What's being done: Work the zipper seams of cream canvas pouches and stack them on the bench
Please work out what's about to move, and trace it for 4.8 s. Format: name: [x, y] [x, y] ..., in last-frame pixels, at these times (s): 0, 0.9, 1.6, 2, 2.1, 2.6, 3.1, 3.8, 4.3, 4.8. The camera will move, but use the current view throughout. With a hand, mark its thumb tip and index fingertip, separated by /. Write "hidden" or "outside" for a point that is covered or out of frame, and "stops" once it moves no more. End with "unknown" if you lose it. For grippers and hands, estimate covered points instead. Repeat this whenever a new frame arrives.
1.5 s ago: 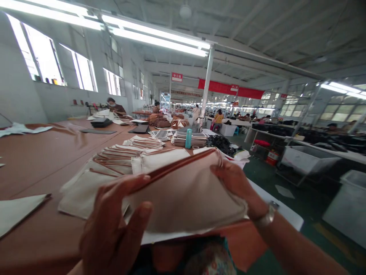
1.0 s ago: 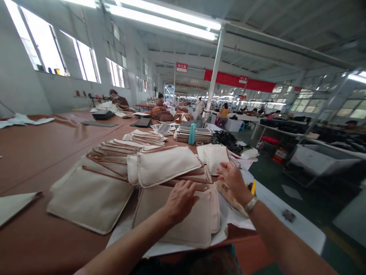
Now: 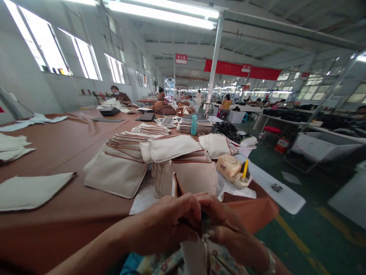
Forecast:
cream canvas pouch with brown zipper: [193, 248] outside outside outside outside outside outside [195, 260] [193, 263] [197, 264]
left hand: [195, 242]/[196, 231] outside/[143, 268] unknown
right hand: [207, 234]/[194, 211] [175, 204]/[168, 188] [166, 171]/[166, 166] [168, 177]/[163, 171] [169, 202]/[158, 190] [179, 247]/[169, 252] [203, 236]/[204, 229] [202, 224]/[206, 236] [201, 223]/[203, 238] [205, 225]/[208, 235]

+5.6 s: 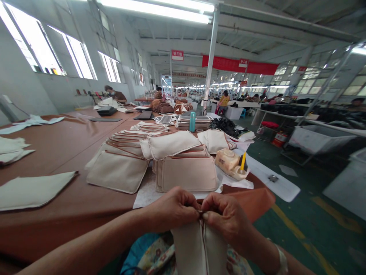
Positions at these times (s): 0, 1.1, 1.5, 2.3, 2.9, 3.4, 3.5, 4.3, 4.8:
cream canvas pouch with brown zipper: [199, 246] [204, 258] [203, 256] [176, 266] [187, 261] [187, 249] [183, 250] [194, 247] [197, 251]
left hand: [199, 219]/[198, 226] [212, 234]/[200, 238] [199, 198]/[200, 231] [213, 249]/[195, 240] [190, 248]/[195, 225] [175, 256]/[181, 214] [177, 255]/[184, 220] [205, 229]/[195, 227] [201, 223]/[197, 229]
right hand: [205, 218]/[205, 218] [209, 231]/[220, 241] [215, 225]/[223, 237] [213, 259]/[210, 241] [206, 235]/[198, 223] [204, 220]/[207, 223] [203, 220]/[205, 221] [200, 213]/[202, 220] [196, 218]/[202, 220]

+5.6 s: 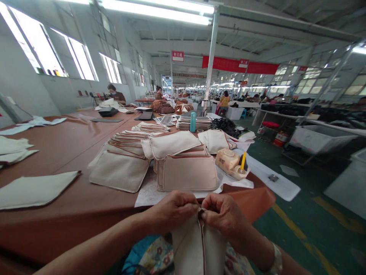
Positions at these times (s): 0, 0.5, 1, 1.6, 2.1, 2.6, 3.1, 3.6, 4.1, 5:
cream canvas pouch with brown zipper: [198, 246] [198, 249] [198, 261] [198, 260] [201, 256] [199, 256] [198, 254] [183, 193] [190, 171] [183, 168]
cream canvas pouch with brown zipper: [215, 141] [215, 141] [215, 141] [215, 141] [215, 141] [215, 141] [215, 141] [215, 141] [211, 130] [201, 192]
left hand: [197, 207]/[190, 218] [203, 223]/[196, 229] [206, 230]/[200, 233] [206, 232]/[199, 237] [202, 235]/[196, 232] [205, 229]/[187, 234] [203, 228]/[190, 236] unknown
right hand: [199, 214]/[204, 217] [204, 219]/[203, 220] [212, 241]/[204, 242] [210, 229]/[219, 242] [209, 220]/[216, 234] [205, 224]/[213, 234] [203, 218]/[208, 230] [194, 163]/[188, 167] [221, 130]/[222, 130] unknown

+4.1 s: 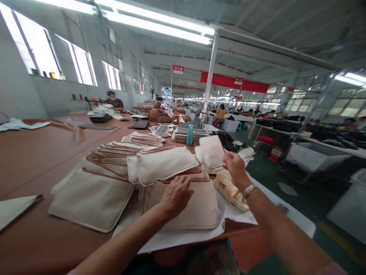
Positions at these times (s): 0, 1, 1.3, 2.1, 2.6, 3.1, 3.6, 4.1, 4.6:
cream canvas pouch with brown zipper: [186, 204] [177, 199] stops
cream canvas pouch with brown zipper: [213, 151] [204, 272] outside outside outside outside outside outside outside
left hand: [191, 192]/[193, 182] [191, 265]/[174, 258] outside outside unknown

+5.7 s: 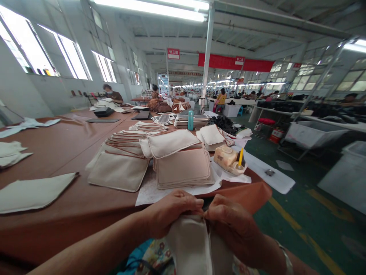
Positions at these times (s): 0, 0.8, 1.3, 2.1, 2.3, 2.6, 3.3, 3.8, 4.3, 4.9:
cream canvas pouch with brown zipper: [197, 246] [204, 252] [207, 250] [187, 234] [189, 229] [183, 242] [200, 236] [201, 237] [201, 242] [201, 253]
left hand: [207, 208]/[200, 223] [215, 227]/[206, 238] [215, 225]/[191, 231] [174, 208]/[162, 215] [165, 221]/[171, 214] [197, 241]/[194, 223] [204, 204]/[197, 211] [199, 206]/[191, 215] [208, 216]/[199, 220] [211, 223]/[203, 231]
right hand: [214, 220]/[207, 228] [213, 224]/[224, 240] [213, 222]/[223, 233] [208, 211]/[207, 216] [215, 207]/[214, 210] [205, 216]/[198, 210] [203, 200]/[205, 204] [202, 205]/[204, 206] [206, 213]/[206, 212] [225, 223]/[214, 219]

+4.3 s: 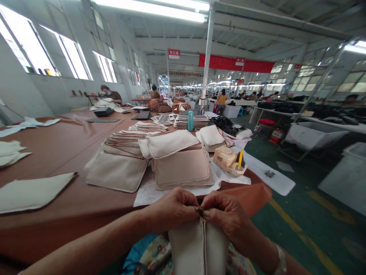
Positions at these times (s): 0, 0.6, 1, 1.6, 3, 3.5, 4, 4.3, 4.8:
cream canvas pouch with brown zipper: [199, 244] [198, 256] [200, 252] [203, 247] [179, 164] stops
cream canvas pouch with brown zipper: [172, 142] [172, 142] [172, 142] [172, 142] hidden [172, 138] [192, 175] [190, 213] [193, 235]
left hand: [205, 218]/[196, 223] [207, 227]/[200, 234] [209, 228]/[199, 234] [203, 233]/[198, 230] unknown
right hand: [203, 215]/[204, 214] [222, 226]/[212, 222] [215, 228]/[220, 239] [213, 222]/[220, 233] [212, 132]/[213, 131] [186, 168]/[183, 161] [192, 180]/[187, 167] [194, 203]/[192, 207] [201, 211]/[191, 205]

